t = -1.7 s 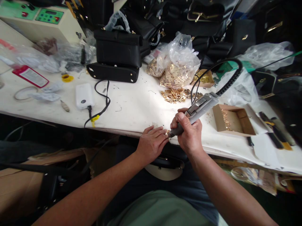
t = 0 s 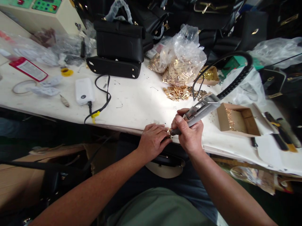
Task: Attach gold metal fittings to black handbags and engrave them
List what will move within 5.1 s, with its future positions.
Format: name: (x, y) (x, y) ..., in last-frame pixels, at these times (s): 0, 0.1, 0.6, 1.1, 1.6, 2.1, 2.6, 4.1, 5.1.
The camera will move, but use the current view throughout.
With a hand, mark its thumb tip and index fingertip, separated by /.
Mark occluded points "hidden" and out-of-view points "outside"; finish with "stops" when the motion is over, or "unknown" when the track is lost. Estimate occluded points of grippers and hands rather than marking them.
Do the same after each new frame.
grey corded electric rotary tool: (198, 112) (198, 112) (189, 116) (191, 113) (191, 117) (204, 111) (180, 112) (186, 117) (186, 117)
black handbag with beige lining and gold clasp: (166, 160) (166, 160) (168, 160) (168, 160) (170, 159) (167, 160) (164, 156) (172, 180) (217, 163)
left hand: (172, 140)/(171, 136) (172, 140)/(171, 136) (171, 140)/(171, 134) (171, 140)/(170, 136) (171, 140)/(171, 135) (172, 141)/(171, 137) (170, 139)/(169, 133) (189, 191)/(195, 186) (258, 183)/(284, 171)
right hand: (176, 118)/(179, 113) (175, 118)/(178, 113) (165, 129)/(168, 121) (167, 123)/(171, 121) (166, 125)/(169, 126) (190, 117)/(182, 113) (180, 117)/(183, 111) outside outside

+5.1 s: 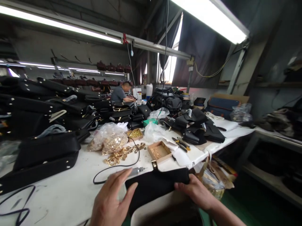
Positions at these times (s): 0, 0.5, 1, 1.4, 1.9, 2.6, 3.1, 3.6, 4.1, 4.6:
black handbag with beige lining and gold clasp: (160, 195) (184, 123) (173, 130) stops
right hand: (176, 184)/(177, 188) (192, 120)/(193, 120) (170, 139)/(155, 140) (150, 153)/(124, 153) (153, 155)/(127, 156) (156, 157)/(135, 156) (156, 157)/(136, 156) (155, 158)/(136, 156) (156, 160)/(137, 159) (157, 160)/(137, 159)

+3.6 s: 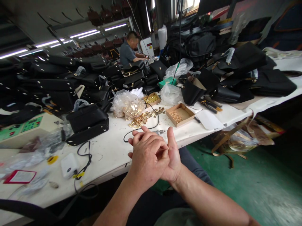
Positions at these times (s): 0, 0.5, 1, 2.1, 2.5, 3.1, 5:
black handbag with plastic-wrapped handle: (87, 117) (87, 117) (87, 117) (87, 117) (87, 117) (87, 117) (92, 121)
left hand: (164, 150)/(168, 152) (165, 150)/(169, 153) (167, 148)/(170, 152) (162, 156)/(170, 155) (166, 150)/(169, 151) (164, 172)/(162, 163) unknown
right hand: (171, 127)/(147, 126) (172, 129)/(148, 129) (174, 129)/(148, 129) (175, 127)/(148, 127) (175, 126)/(148, 128) (163, 125)/(147, 127) (89, 115)/(92, 109)

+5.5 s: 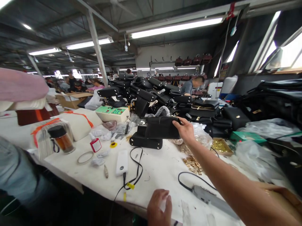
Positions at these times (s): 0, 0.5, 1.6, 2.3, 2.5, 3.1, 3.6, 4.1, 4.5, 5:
black handbag with plastic-wrapped handle: (162, 127) outside outside outside outside outside outside outside outside outside
small gold metal fitting: hidden hidden hidden hidden hidden hidden hidden hidden (211, 167) (214, 189)
left hand: (167, 195)/(168, 193) (181, 218)/(181, 205) unknown

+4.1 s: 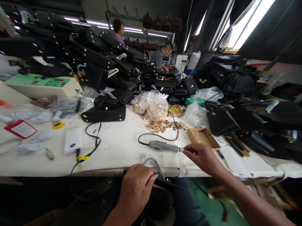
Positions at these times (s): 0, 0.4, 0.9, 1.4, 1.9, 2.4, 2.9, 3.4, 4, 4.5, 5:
black handbag with plastic-wrapped handle: (159, 200) (154, 188) (157, 195) (166, 210) (168, 215) (166, 218) (163, 217) (163, 211) (162, 209) (161, 208) (166, 207)
small gold metal fitting: hidden (165, 128) (158, 141) (164, 172) (170, 173) (163, 189) (165, 184) (162, 185) (160, 187) (159, 183) (165, 173)
left hand: (154, 174)/(157, 177) (154, 171)/(158, 172) (155, 177)/(157, 180) (159, 190)/(161, 191) (164, 195)/(164, 196) (160, 193)/(160, 196) (161, 194)/(160, 194) (158, 191)/(158, 190) (157, 190)/(157, 191) (156, 186)/(157, 187) (159, 182)/(160, 181)
right hand: (184, 151)/(183, 151) (163, 130)/(164, 130) (162, 143)/(160, 145) (170, 180)/(167, 183) (174, 175)/(170, 161) (166, 194)/(161, 185) (165, 189)/(165, 185) (164, 190)/(161, 188) (163, 193)/(159, 190) (161, 190)/(159, 187) (166, 179)/(164, 177)

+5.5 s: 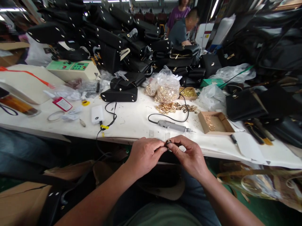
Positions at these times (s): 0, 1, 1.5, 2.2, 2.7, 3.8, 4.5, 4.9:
black handbag with plastic-wrapped handle: (164, 177) (162, 165) (162, 165) (162, 165) (160, 169) (167, 180) (166, 163) (165, 163)
small gold metal fitting: (168, 143) (165, 139) (164, 140) (163, 140) (164, 141) (165, 160) (168, 137) (169, 138)
left hand: (165, 148)/(163, 151) (162, 142)/(165, 140) (162, 141)/(162, 146) (161, 141)/(163, 146) (161, 140)/(163, 144) (164, 160)/(166, 164) unknown
right hand: (170, 145)/(168, 145) (166, 138)/(166, 142) (166, 139)/(166, 144) (166, 141)/(166, 145) (166, 147)/(164, 147) (167, 162)/(168, 166) (169, 137)/(168, 138) (169, 137)/(168, 138)

